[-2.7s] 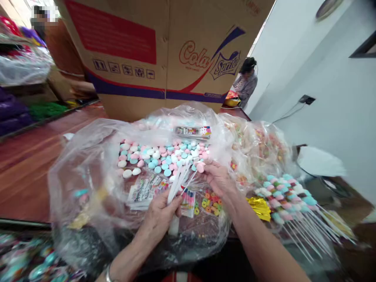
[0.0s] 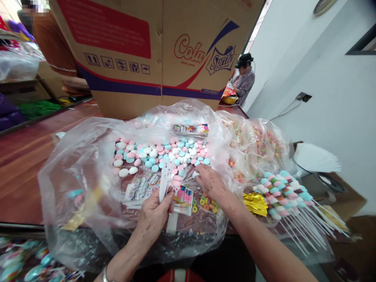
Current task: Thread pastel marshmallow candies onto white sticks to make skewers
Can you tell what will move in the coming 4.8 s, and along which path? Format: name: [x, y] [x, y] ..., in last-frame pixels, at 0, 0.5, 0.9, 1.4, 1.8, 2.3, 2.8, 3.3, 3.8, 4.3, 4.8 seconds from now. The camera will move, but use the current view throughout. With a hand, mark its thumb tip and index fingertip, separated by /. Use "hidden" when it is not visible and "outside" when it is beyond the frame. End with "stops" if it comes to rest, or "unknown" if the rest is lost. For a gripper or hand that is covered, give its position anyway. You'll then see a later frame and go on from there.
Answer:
bundle of white sticks: [164, 184] [174, 185] [176, 184] [175, 185] [175, 183] [175, 183] [172, 183] [174, 183] [181, 189] [180, 189] [177, 188]
pastel marshmallow skewer: [176, 182] [183, 184] [184, 186] [184, 185] [184, 185] [184, 184] [182, 184] [183, 184] [189, 191] [189, 189] [187, 188]
pink marshmallow: [176, 182] [183, 184] [184, 186] [184, 185] [184, 185] [184, 184] [182, 184] [183, 184] [189, 191] [189, 189] [187, 188]
blue and white marshmallow: [196, 174] [199, 165] [196, 165] [193, 168] [193, 168] [193, 166] [196, 169] [195, 174] hidden hidden hidden
left hand: [173, 193]/[171, 204] [177, 196]/[174, 209] [179, 196]/[176, 209] [178, 195]/[174, 209] [178, 195]/[176, 207] [178, 195]/[174, 209] [177, 195]/[175, 206] [178, 195]/[176, 206] [182, 200]/[182, 209] [182, 199]/[182, 208] [180, 198]/[177, 212]
right hand: [199, 175]/[196, 174] [198, 167]/[200, 165] [198, 165]/[199, 163] [194, 169]/[193, 166] [192, 171]/[192, 167] [192, 170]/[191, 163] [202, 172]/[194, 166] [208, 192]/[203, 193] [204, 175]/[204, 173] [203, 175]/[200, 172] [204, 175]/[199, 172]

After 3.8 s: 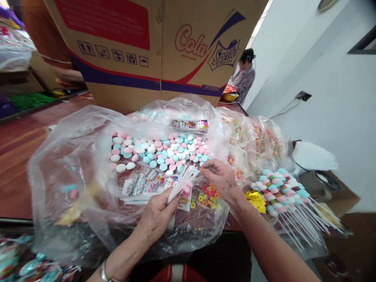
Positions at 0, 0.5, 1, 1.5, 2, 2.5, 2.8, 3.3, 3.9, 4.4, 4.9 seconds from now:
bundle of white sticks: [179, 185] [178, 185] [175, 183] [174, 182] [167, 180] [168, 180] [169, 181] [176, 183] [175, 182] [168, 178] [169, 179]
pastel marshmallow skewer: [187, 186] [187, 185] [185, 184] [184, 183] [179, 180] [178, 180] [179, 180] [185, 183] [184, 181] [178, 179] [180, 180]
pink marshmallow: [187, 186] [187, 185] [185, 184] [184, 183] [179, 180] [178, 180] [179, 180] [185, 184] [183, 184] [176, 182] [177, 184]
orange candy ring: [201, 170] [197, 168] [197, 168] [193, 171] hidden hidden hidden hidden hidden hidden hidden
blue and white marshmallow: hidden hidden hidden hidden hidden [194, 171] [194, 169] [197, 164] [191, 171] [182, 171] [185, 172]
left hand: [180, 196]/[180, 205] [180, 194]/[180, 204] [178, 194]/[174, 207] [178, 193]/[174, 206] [173, 191]/[170, 205] [173, 192]/[170, 206] [174, 192]/[171, 206] [178, 193]/[175, 206] [178, 193]/[173, 206] [173, 191]/[172, 202] [175, 191]/[170, 206]
right hand: [203, 171]/[202, 169] [202, 171]/[199, 168] [202, 171]/[198, 168] [197, 174]/[191, 171] [197, 166]/[192, 165] [199, 171]/[195, 171] [198, 172]/[193, 170] [198, 164]/[199, 162] [194, 174]/[187, 167] [204, 165]/[197, 159] [208, 171]/[203, 170]

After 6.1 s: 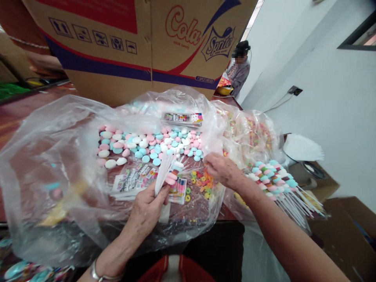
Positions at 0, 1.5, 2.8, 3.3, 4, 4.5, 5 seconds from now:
bundle of white sticks: [162, 175] [170, 178] [169, 177] [155, 178] [159, 175] [160, 175] [162, 176]
pastel marshmallow skewer: [173, 174] [180, 180] [179, 179] [170, 174] [171, 173] [173, 172] [175, 172]
blue and white marshmallow: [178, 166] [184, 173] [183, 173] [173, 167] [174, 167] [176, 167] [178, 168]
yellow candy ring: hidden [195, 161] [186, 167] [177, 160] [178, 161] [179, 161] [181, 163]
right hand: [209, 167]/[205, 169] [196, 162]/[196, 159] [193, 172]/[182, 167] unknown

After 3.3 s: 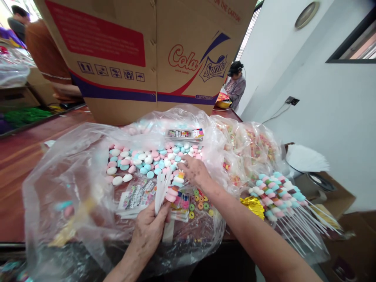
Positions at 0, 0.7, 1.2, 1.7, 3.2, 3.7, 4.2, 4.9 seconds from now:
bundle of white sticks: [160, 193] [165, 190] [166, 191] [167, 192] [163, 190] [161, 191] [159, 192] [150, 189]
pastel marshmallow skewer: [175, 189] [176, 188] [178, 187] [180, 188] [182, 183] [227, 165] [279, 183] hidden
pink marshmallow: [172, 195] [173, 194] [174, 195] [176, 196] [176, 194] [224, 176] hidden hidden
blue and white marshmallow: [178, 182] [179, 182] [180, 182] [182, 184] [182, 182] [228, 164] hidden hidden
yellow candy ring: [181, 175] [182, 176] [184, 176] [185, 178] [185, 178] [231, 159] hidden hidden
white marshmallow: hidden [187, 167] [186, 169] [187, 172] [188, 172] [234, 153] hidden hidden

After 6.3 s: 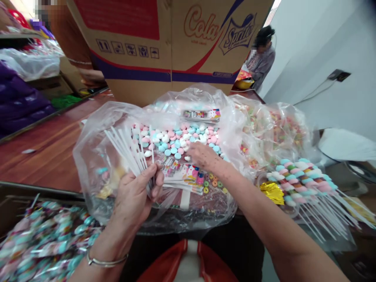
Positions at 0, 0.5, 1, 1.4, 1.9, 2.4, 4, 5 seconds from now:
bundle of white sticks: [134, 154] [152, 170] [165, 168] [163, 168] [182, 171] [182, 170] [175, 164] [177, 169]
pastel marshmallow skewer: hidden hidden hidden hidden [192, 169] [193, 168] [188, 161] [190, 166]
pink marshmallow: hidden hidden hidden hidden [205, 154] [203, 154] [189, 160] [190, 165]
left hand: [161, 166]/[161, 169] [171, 182]/[168, 198] [181, 179]/[178, 193] [177, 178]/[176, 181] [184, 181]/[185, 184] [185, 180]/[185, 184] [185, 174]/[183, 175] [185, 181]/[183, 181]
right hand: [192, 157]/[188, 158] [218, 151]/[215, 152] [206, 154]/[205, 152] [203, 161]/[198, 156] [208, 153]/[209, 151] [204, 153]/[203, 150] [224, 154]/[217, 150] [211, 170]/[208, 173]

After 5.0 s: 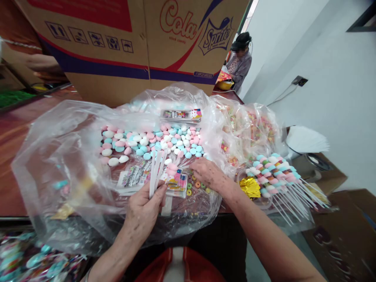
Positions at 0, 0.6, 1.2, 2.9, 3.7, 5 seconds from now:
bundle of white sticks: [156, 174] [171, 178] [173, 174] [142, 173] [149, 174] [165, 174]
pastel marshmallow skewer: [172, 169] [181, 176] [183, 174] [155, 174] [161, 176] [171, 178]
pink marshmallow: [172, 168] [181, 176] [183, 174] [155, 175] [161, 176] [170, 180]
green candy ring: hidden [195, 161] [192, 161] [160, 168] [166, 169] [175, 173]
left hand: [166, 186]/[165, 186] [172, 189]/[174, 191] [173, 186]/[176, 188] [153, 182]/[151, 197] [160, 184]/[159, 194] [167, 185]/[166, 195]
right hand: [195, 171]/[191, 175] [197, 161]/[195, 159] [195, 163]/[191, 159] [185, 153]/[181, 149] [186, 160]/[183, 157] [184, 162]/[182, 158]

